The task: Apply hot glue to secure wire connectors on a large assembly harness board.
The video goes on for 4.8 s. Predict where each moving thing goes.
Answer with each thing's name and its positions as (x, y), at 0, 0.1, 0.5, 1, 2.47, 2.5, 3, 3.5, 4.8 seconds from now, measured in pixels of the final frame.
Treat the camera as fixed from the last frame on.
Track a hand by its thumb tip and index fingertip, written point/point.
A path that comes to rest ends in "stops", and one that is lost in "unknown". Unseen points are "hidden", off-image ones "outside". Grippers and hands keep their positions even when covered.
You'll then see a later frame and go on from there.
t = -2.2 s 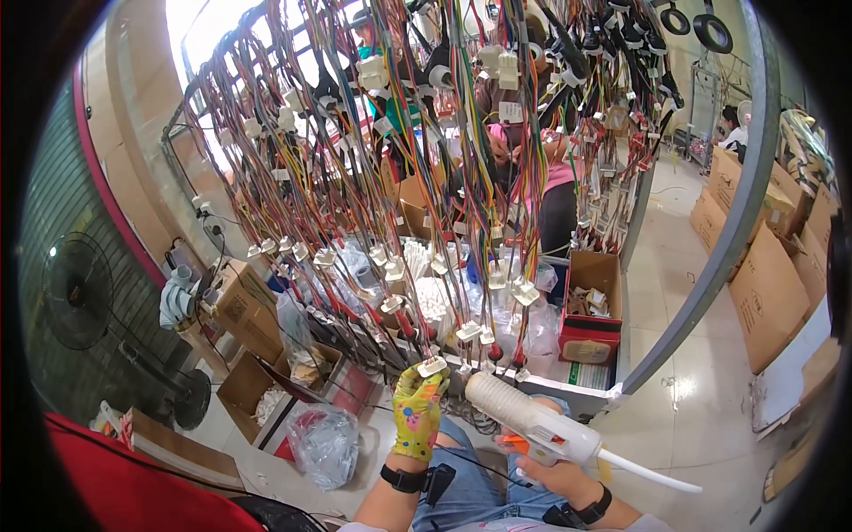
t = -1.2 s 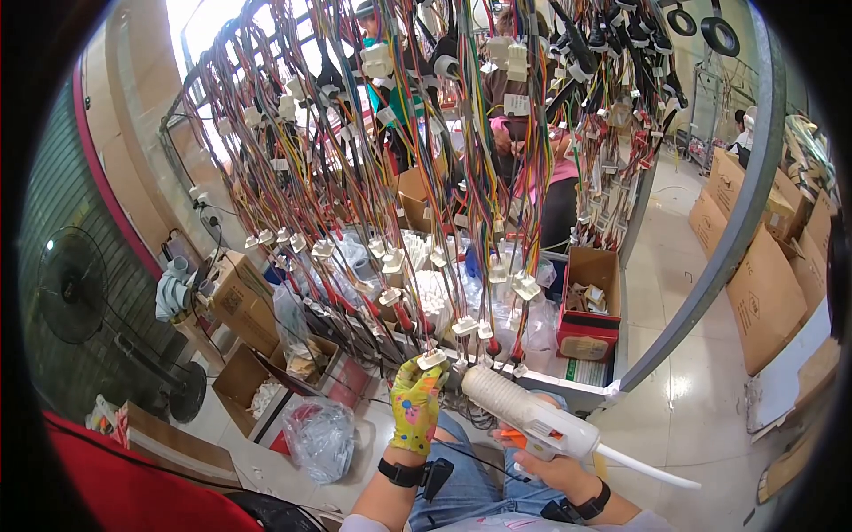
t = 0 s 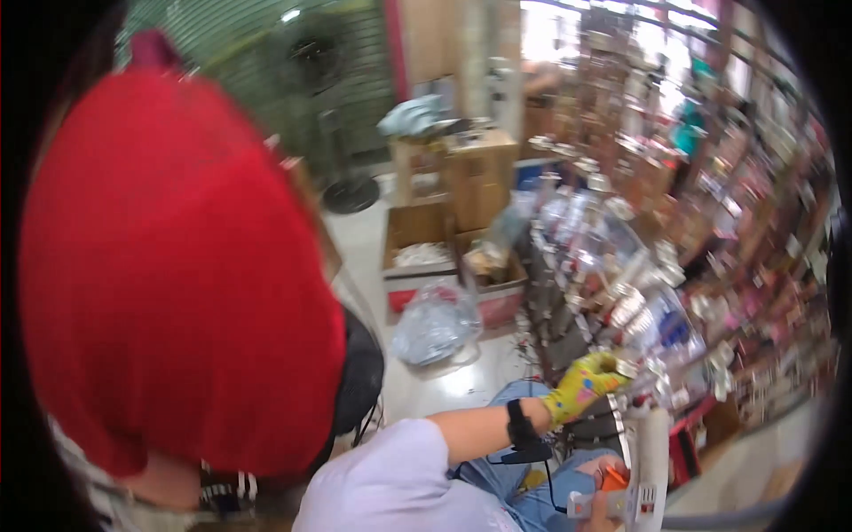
white hot glue gun: (648, 465) (653, 462) (630, 481) (600, 476) (610, 471) (609, 471) (596, 477) (610, 472) (607, 475)
left hand: (624, 379)/(627, 367) (624, 377)/(625, 364) (619, 382)/(623, 366) (610, 380)/(614, 362) stops
right hand: (596, 492)/(621, 466) (584, 496)/(609, 468) (584, 498)/(613, 473) (566, 491)/(586, 475) (578, 483)/(590, 473) (579, 483)/(591, 473) (568, 485)/(577, 476) (577, 483)/(585, 473) (574, 484)/(592, 473)

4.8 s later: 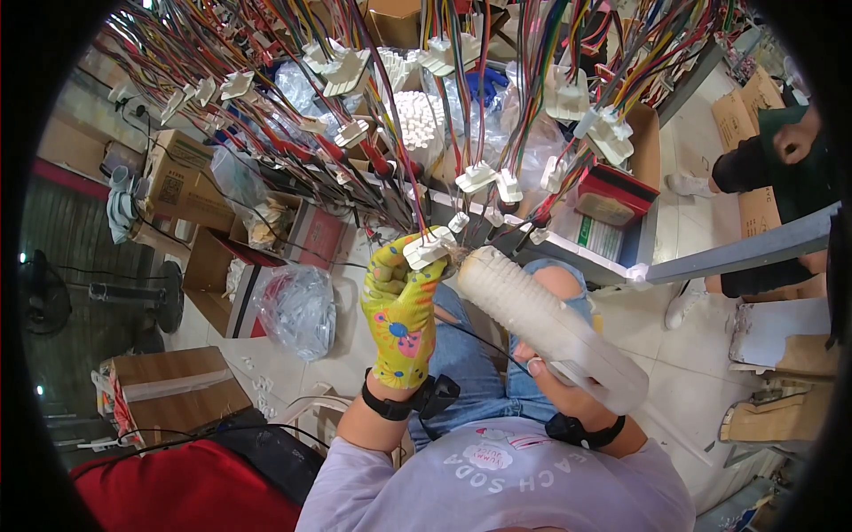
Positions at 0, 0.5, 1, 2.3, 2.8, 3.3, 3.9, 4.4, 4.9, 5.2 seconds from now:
white hot glue gun: (552, 327) (553, 328) (544, 336) (554, 327) (554, 324) (551, 328) (547, 340) (549, 342) (595, 302) (615, 289)
wide white wire connector: (429, 247) (428, 249) (422, 254) (419, 259) (420, 261) (425, 262) (425, 259) (424, 259) (450, 230) (444, 206)
left hand: (428, 263)/(411, 234) (423, 263)/(419, 228) (396, 254)/(425, 225) (397, 257)/(427, 231) (388, 255)/(432, 231) (402, 262)/(431, 233) (393, 266)/(423, 232) (393, 264)/(426, 232) (433, 248)/(444, 213) (434, 223)/(436, 196)
right hand: (527, 368)/(532, 345) (526, 368)/(529, 353) (535, 372)/(540, 343) (533, 368)/(532, 360) (539, 362)/(534, 353) (540, 360)/(536, 338) (544, 368)/(538, 350) (546, 371)/(537, 349) (557, 362)/(556, 318) (572, 350)/(573, 298)

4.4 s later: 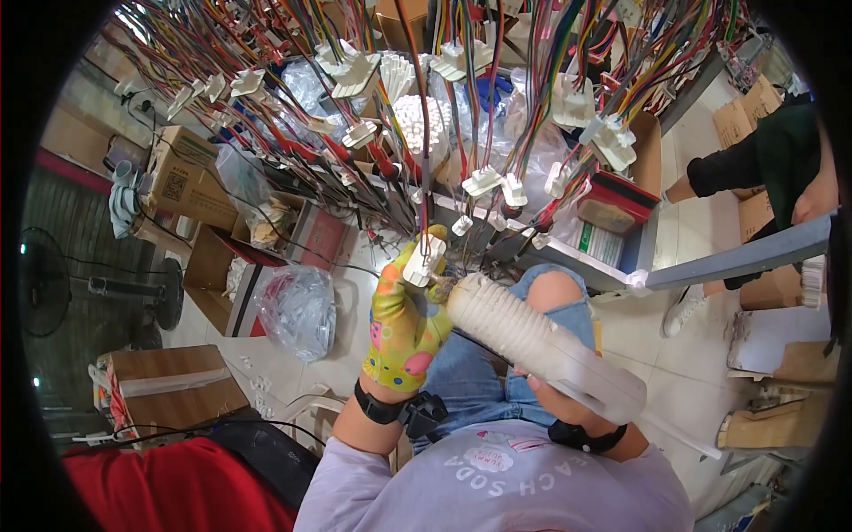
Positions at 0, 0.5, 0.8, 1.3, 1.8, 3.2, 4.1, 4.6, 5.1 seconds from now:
white hot glue gun: (547, 347) (594, 307) (615, 294) (633, 297) (634, 293) (591, 322) (610, 298) (588, 242) (600, 243)
wide white wire connector: (423, 261) (447, 235) (444, 209) (450, 195) (449, 195) (441, 177) hidden hidden hidden
left hand: (393, 264)/(426, 234) (433, 250)/(444, 216) (435, 225)/(438, 198) (447, 219)/(445, 199) (447, 216)/(443, 196) (434, 193)/(434, 174) (428, 197)/(433, 181) (373, 335)/(373, 319) (384, 347)/(379, 328)
right hand: (544, 376)/(535, 354) (556, 368)/(555, 324) (571, 356)/(573, 303) (583, 355)/(588, 301) (585, 356)/(587, 300) (560, 374)/(554, 325) (570, 355)/(570, 300) (560, 312)/(553, 268) (577, 308)/(559, 272)

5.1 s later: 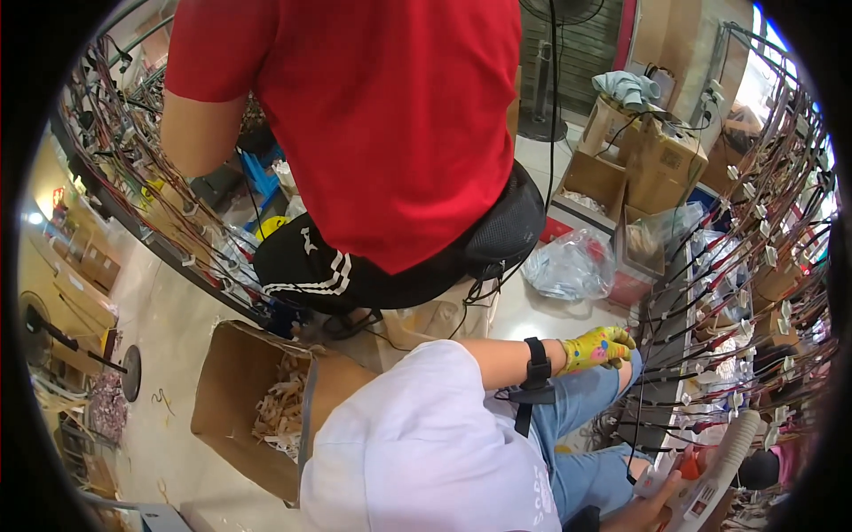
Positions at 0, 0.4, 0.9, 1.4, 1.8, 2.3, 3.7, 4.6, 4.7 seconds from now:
white hot glue gun: (719, 472) (710, 491) (693, 507) (686, 510) (673, 505) (670, 490) (665, 486) (690, 466) (694, 456)
small white wire connector: hidden hidden hidden hidden (710, 365) (692, 370) (696, 390) (685, 395) (687, 393)
left hand: (630, 353)/(633, 348) (631, 365)/(636, 361) (632, 373)/(634, 373) (636, 372)/(640, 373) (663, 378)/(667, 378) (679, 373)/(686, 375) (674, 390)/(682, 380) (674, 399)/(675, 393) (675, 397)/(676, 390)
right hand: (681, 477)/(689, 462) (666, 489)/(680, 486) (651, 501)/(672, 497) (648, 497)/(669, 491) (647, 485)/(663, 482) (649, 473)/(662, 471) (636, 477)/(663, 471) (649, 466)/(665, 458) (654, 456)/(669, 448)

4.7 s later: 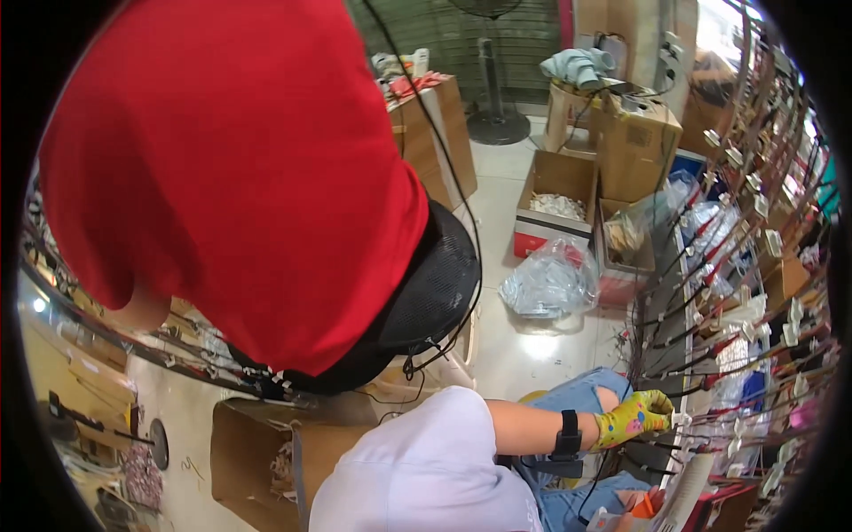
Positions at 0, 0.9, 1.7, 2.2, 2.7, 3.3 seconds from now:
white hot glue gun: (684, 495) (625, 520) (626, 505) stops
right hand: (637, 501)/(659, 485) (588, 517)/(614, 506) (594, 506)/(614, 496) stops

